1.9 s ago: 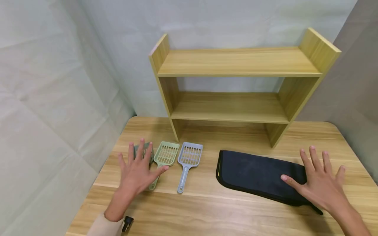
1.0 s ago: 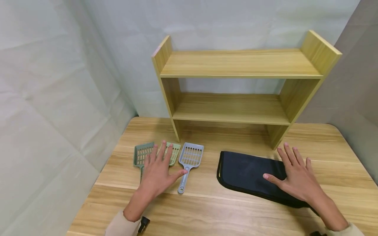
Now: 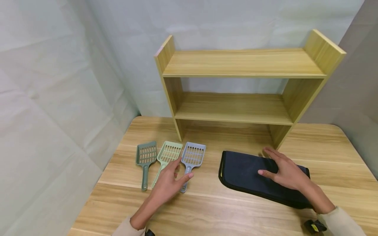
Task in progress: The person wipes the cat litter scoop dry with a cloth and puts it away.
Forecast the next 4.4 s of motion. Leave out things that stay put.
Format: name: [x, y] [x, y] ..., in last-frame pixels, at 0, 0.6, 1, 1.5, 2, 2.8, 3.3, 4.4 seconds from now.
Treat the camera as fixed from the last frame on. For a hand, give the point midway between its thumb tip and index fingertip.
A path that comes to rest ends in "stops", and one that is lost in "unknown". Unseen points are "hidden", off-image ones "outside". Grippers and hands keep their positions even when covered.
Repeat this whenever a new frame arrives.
light blue litter scoop: [191, 162] [191, 162] [191, 163] [191, 161] [191, 159] [197, 154] [203, 155] [221, 160]
dark gray and yellow cloth: [265, 178] [265, 178] [265, 178] [265, 177] [265, 176] [263, 174] [261, 168] [262, 184]
left hand: [180, 166] [182, 171] [181, 175] [175, 171] [174, 170] [179, 163] [184, 163] [203, 163]
right hand: [255, 160] [256, 162] [258, 163] [259, 161] [261, 161] [266, 162] [269, 157] [254, 154]

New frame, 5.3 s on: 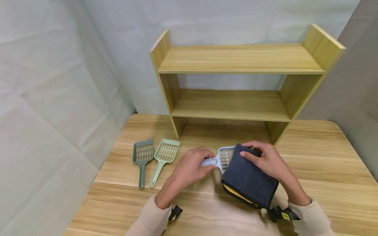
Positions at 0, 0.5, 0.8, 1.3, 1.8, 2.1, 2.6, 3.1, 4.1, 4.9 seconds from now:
dark gray and yellow cloth: [250, 178] [245, 180] [241, 181] [242, 178] [247, 175] [246, 177] [241, 180] [241, 179] [244, 178] [239, 180]
right hand: [234, 151] [228, 155] [223, 157] [228, 155] [235, 152] [231, 154] [224, 158] [227, 157] [229, 157] [225, 159]

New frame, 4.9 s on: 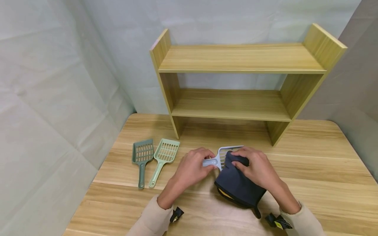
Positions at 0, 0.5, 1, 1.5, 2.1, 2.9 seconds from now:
light blue litter scoop: [222, 160] [220, 157] [221, 159] [219, 157] [206, 146] [214, 151]
dark gray and yellow cloth: [240, 180] [245, 176] [238, 181] [245, 175] [251, 164] [247, 165]
left hand: [208, 164] [205, 160] [209, 164] [203, 161] [188, 150] [195, 155]
right hand: [226, 159] [232, 155] [223, 160] [232, 155] [245, 142] [243, 140]

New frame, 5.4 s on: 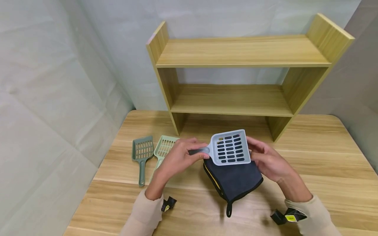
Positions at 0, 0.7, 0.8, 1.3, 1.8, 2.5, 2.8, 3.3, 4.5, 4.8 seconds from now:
light blue litter scoop: [222, 148] [213, 146] [214, 145] [219, 144] [218, 144] [215, 143] [216, 144] [214, 154] [220, 166] [218, 168]
dark gray and yellow cloth: [234, 172] [242, 165] [242, 164] [229, 170] [234, 172] [241, 166] [241, 165] [248, 154] [249, 169] [251, 172]
left hand: [203, 152] [194, 149] [194, 149] [200, 149] [198, 149] [195, 148] [196, 150] [195, 156] [200, 164] [199, 167]
right hand: [237, 148] [242, 143] [242, 143] [233, 147] [235, 148] [239, 144] [237, 142] [243, 137] [234, 151] [237, 152]

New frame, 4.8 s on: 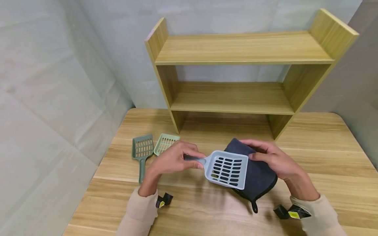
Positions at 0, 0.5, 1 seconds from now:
light blue litter scoop: [219, 167] [217, 166] [210, 151]
left hand: [199, 165] [196, 163] [190, 152]

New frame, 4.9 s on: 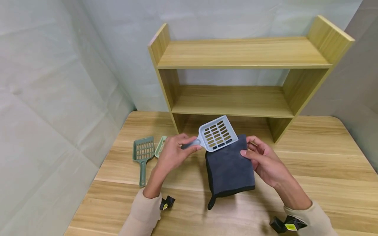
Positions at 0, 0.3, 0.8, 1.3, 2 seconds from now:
light blue litter scoop: [212, 137] [214, 137] [215, 136] [213, 134] [197, 125]
dark gray and yellow cloth: [230, 167] [226, 168] [224, 171] [233, 174] [242, 176]
left hand: [193, 143] [195, 143] [196, 142] [195, 142] [178, 136]
right hand: [236, 149] [232, 151] [226, 153] [228, 149] [235, 149]

